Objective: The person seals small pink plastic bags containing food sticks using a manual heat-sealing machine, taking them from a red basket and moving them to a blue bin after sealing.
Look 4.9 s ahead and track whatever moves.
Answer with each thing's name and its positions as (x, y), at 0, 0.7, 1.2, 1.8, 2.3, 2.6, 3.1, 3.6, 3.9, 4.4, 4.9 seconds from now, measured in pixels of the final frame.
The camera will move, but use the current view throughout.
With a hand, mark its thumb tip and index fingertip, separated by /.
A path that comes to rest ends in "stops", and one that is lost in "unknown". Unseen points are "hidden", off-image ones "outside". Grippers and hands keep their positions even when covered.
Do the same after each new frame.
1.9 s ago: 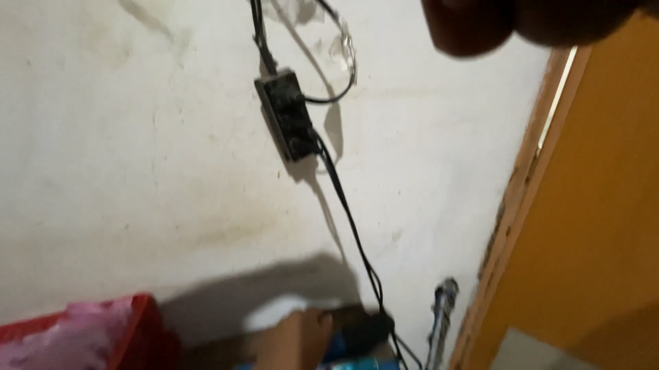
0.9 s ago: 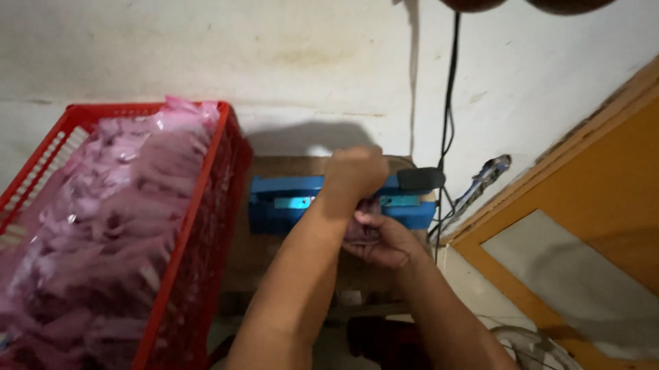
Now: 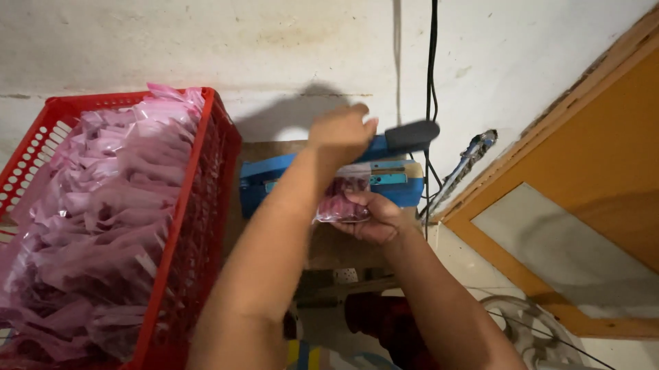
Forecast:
pink bag of food sticks: (343, 195) (336, 200) (348, 235) (345, 237) (352, 234) (358, 235) stops
pink bag of food sticks: hidden hidden hidden hidden hidden hidden (110, 301) (151, 308) (258, 249) (335, 243) (386, 261)
left hand: (376, 118)/(362, 115) (147, 145)/(140, 135) (144, 239)/(132, 215) (135, 266)/(134, 258) (134, 279)/(141, 245) (135, 279)/(135, 266) (112, 285)/(116, 287) (136, 266)/(134, 260) (202, 261)/(171, 214) (303, 238)/(295, 237) (353, 250)/(353, 241)
right hand: (347, 190)/(342, 192) (338, 205)/(334, 196) (368, 228)/(375, 202) (361, 233)/(362, 215) (338, 261)/(332, 244) (317, 270)/(310, 250) (235, 298)/(226, 269) (144, 338)/(133, 262) (264, 273)/(268, 249) (366, 214)/(356, 227) (398, 283)/(370, 246)

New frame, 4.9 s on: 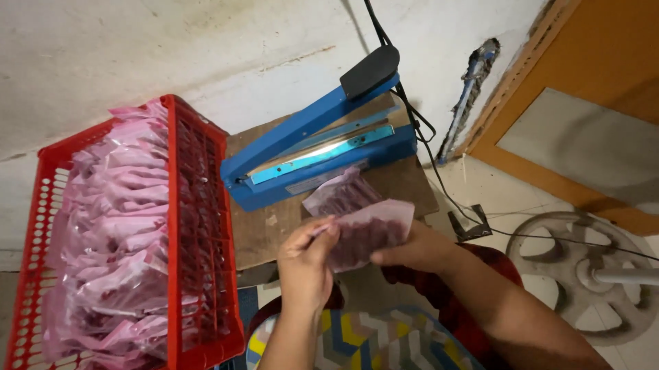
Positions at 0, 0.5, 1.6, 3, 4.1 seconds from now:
blue heat sealer lever arm: (309, 120) (309, 120) (323, 133) (319, 134) (315, 117)
pink bag of food sticks: (366, 235) (331, 180) (327, 171) (325, 172) (314, 197)
left hand: (334, 230)/(331, 221) (296, 163)/(296, 168) (337, 93)/(327, 99) (332, 93)/(322, 100) (83, 286)/(76, 266)
right hand: (374, 260)/(345, 225) (331, 187)/(332, 177) (323, 164)/(326, 163) (323, 168)/(327, 167) (318, 205)/(315, 200)

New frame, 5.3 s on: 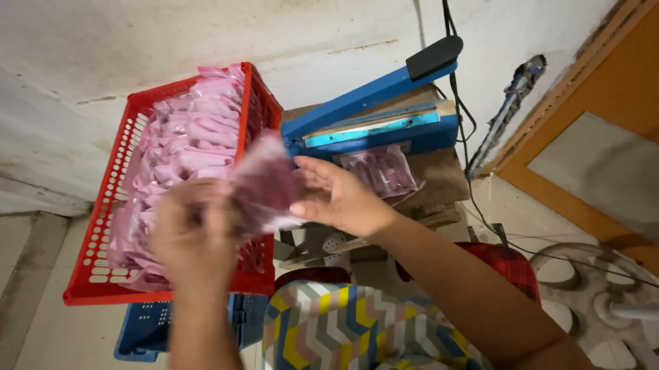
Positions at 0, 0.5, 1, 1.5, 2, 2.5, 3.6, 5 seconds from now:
pink bag of food sticks: (263, 188) (339, 209) (379, 210) (378, 149) (370, 138) (375, 138) (379, 138) (310, 180)
left hand: (223, 187)/(212, 193) (318, 207)/(311, 198) (352, 204)/(347, 201) (342, 137)/(346, 138) (338, 74)/(329, 78) (398, 75)/(381, 90) (388, 79)/(386, 77) (165, 196)/(153, 181)
right hand: (291, 215)/(289, 164) (354, 172)/(348, 195) (405, 234)/(359, 186) (376, 145)/(372, 142) (372, 134)/(368, 143) (370, 127)/(360, 140) (371, 125)/(363, 137) (314, 184)/(309, 178)

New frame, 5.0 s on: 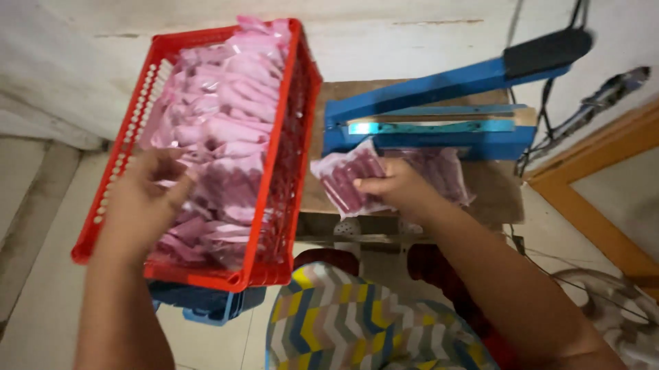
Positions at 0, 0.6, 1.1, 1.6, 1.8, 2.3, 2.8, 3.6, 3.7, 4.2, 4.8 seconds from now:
blue heat sealer lever arm: (453, 82) (453, 82) (453, 82) (453, 82) (453, 82) (453, 82) (453, 82) (453, 82) (453, 82) (431, 102) (442, 90)
pink bag of food sticks: (353, 179) (333, 195) (349, 183) (367, 171) stops
pink bag of food sticks: (227, 185) (226, 177) (336, 204) (414, 200) (427, 208) (468, 219) (446, 172) (429, 131) (433, 128) (432, 141) (425, 138)
left hand: (192, 175)/(180, 154) (219, 194)/(207, 189) (312, 203)/(297, 188) (359, 193)/(355, 186) (368, 194)/(356, 196) (419, 211)/(416, 198) (416, 143)/(411, 149) (414, 52)/(402, 54) (468, 20)/(445, 33) (474, 66)/(450, 78) (472, 55)/(459, 58)
right hand: (357, 183)/(351, 174) (327, 183)/(328, 153) (366, 172)/(360, 177) (451, 168)/(438, 173) (472, 167)/(456, 174) (550, 242)/(489, 160) (447, 188)/(450, 177) (436, 130)/(427, 131) (439, 130)/(428, 128) (434, 132)/(423, 130) (435, 134)/(426, 136)

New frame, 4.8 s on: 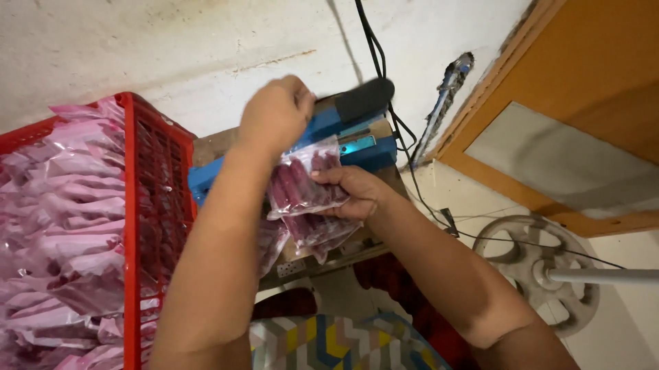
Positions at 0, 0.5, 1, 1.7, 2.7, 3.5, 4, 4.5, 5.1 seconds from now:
pink bag of food sticks: (306, 180) (311, 187) (305, 175) (253, 233) (260, 245) stops
pink bag of food sticks: (91, 283) (91, 283) (91, 283) (75, 292) (102, 312) (336, 255) (311, 171) (311, 171) (315, 182)
left hand: (311, 96)/(304, 98) (315, 106)/(307, 104) (301, 74)/(294, 88) outside (84, 368)/(43, 344) (306, 254)/(306, 241) (260, 172)/(260, 177) (298, 76)/(284, 85) (329, 102)/(314, 111)
right hand: (312, 175)/(309, 175) (308, 175)/(305, 174) (311, 174)/(307, 176) (244, 249)/(241, 238) (115, 338)/(112, 273) (346, 285)/(335, 263) (312, 173)/(310, 171) stops

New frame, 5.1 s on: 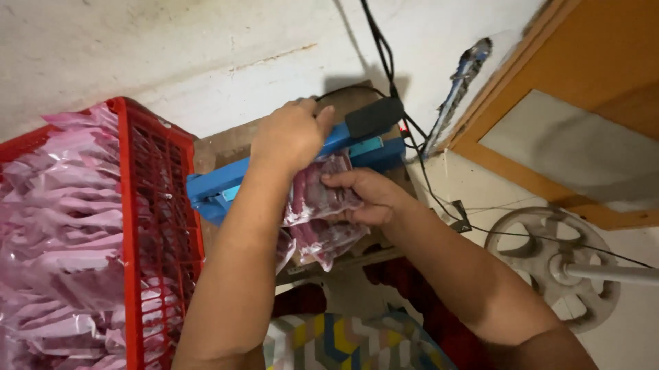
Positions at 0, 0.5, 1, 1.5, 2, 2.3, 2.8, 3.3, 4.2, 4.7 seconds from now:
blue heat sealer lever arm: (299, 152) (301, 144) (300, 150) (288, 142) stops
pink bag of food sticks: (320, 189) (320, 184) (321, 188) (312, 189) (289, 245) (300, 249) (305, 299) stops
pink bag of food sticks: (84, 272) (84, 272) (84, 272) (84, 272) (84, 272) (94, 275) (47, 296) (153, 315) (293, 265) (323, 203)
left hand: (332, 109)/(317, 117) (317, 104)/(317, 93) (314, 107)/(320, 102) (256, 69)/(248, 50) outside (85, 320)/(54, 297) (39, 335)/(10, 342) (148, 369)/(91, 365) (254, 279)/(240, 274) (287, 212)/(283, 201)
right hand: (319, 180)/(315, 179) (322, 178)/(315, 179) (321, 176)/(316, 179) (324, 183)/(316, 177) (306, 231)/(305, 223) (320, 225)/(322, 185) (271, 260)/(265, 225) (121, 368)/(136, 343) (294, 335)/(270, 302) (320, 219)/(313, 209)

